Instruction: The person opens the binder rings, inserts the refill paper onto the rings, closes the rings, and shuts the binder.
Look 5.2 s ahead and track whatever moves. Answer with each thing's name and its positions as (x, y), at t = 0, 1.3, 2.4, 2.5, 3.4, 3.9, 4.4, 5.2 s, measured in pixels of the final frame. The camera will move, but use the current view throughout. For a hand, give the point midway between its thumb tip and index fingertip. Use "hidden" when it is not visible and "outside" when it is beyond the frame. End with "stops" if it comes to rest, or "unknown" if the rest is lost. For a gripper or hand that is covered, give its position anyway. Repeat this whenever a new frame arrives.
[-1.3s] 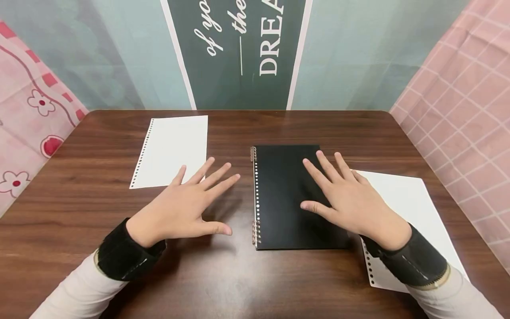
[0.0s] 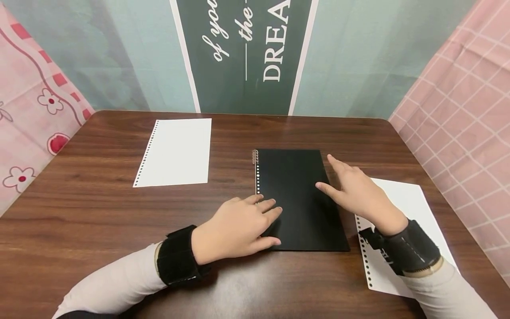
black ring binder notebook: (298, 198) (297, 199) (298, 197) (298, 197) (299, 196) (299, 194) (304, 193) (307, 186)
left hand: (284, 228) (285, 245) (291, 235) (292, 235) (294, 232) (295, 232) (290, 231) (276, 233)
right hand: (330, 171) (334, 168) (339, 167) (339, 168) (338, 169) (337, 174) (344, 175) (352, 164)

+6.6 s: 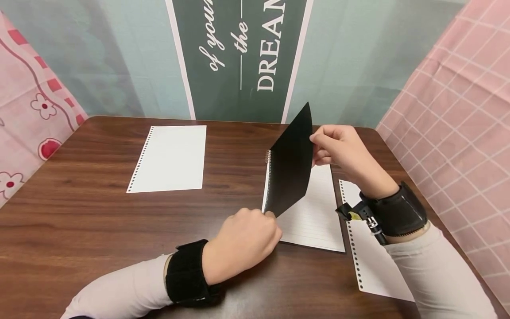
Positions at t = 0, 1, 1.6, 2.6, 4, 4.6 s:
black ring binder notebook: (293, 188) (285, 194) (278, 195) (270, 193) (266, 195) (270, 196)
left hand: (269, 235) (255, 214) (243, 219) (230, 220) (224, 227) (222, 236)
right hand: (317, 143) (279, 134) (263, 139) (307, 133) (316, 187) unknown

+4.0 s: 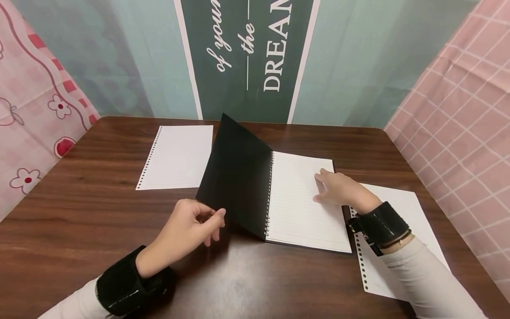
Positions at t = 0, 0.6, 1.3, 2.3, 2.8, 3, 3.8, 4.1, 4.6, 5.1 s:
left hand: (228, 224) (226, 234) (216, 232) (196, 232) (195, 242) (195, 246) (199, 239) (220, 217) (259, 164) (272, 145)

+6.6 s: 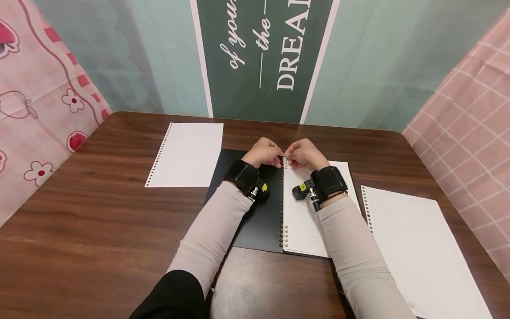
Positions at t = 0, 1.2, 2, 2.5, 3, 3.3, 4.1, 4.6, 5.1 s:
left hand: (287, 154) (286, 167) (286, 168) (287, 166) (287, 165) (287, 165) (286, 165) stops
right hand: (292, 157) (295, 169) (296, 171) (294, 163) stops

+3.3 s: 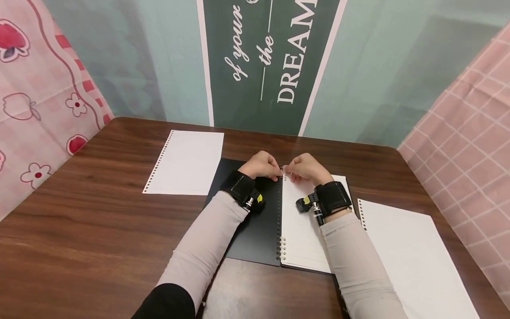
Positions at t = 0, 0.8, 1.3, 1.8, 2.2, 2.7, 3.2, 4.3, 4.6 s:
left hand: (286, 175) (285, 174) (283, 174) (282, 173) (283, 174) (283, 173) (285, 169) (285, 160) (287, 161)

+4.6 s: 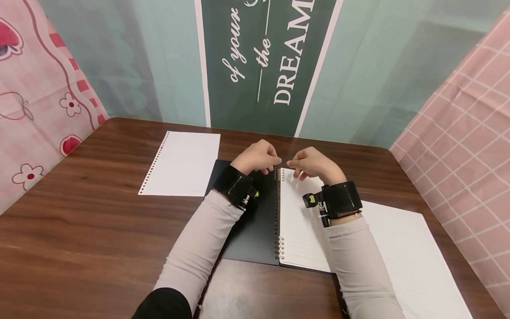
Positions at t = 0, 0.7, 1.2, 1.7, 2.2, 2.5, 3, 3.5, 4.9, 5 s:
left hand: (284, 161) (281, 168) (282, 175) (280, 180) (287, 188) (291, 194) (287, 208) (282, 224) (276, 240) (276, 239)
right hand: (296, 168) (298, 173) (301, 177) (303, 183) (306, 189) (308, 192) (315, 199) (319, 208) (301, 238) (301, 239)

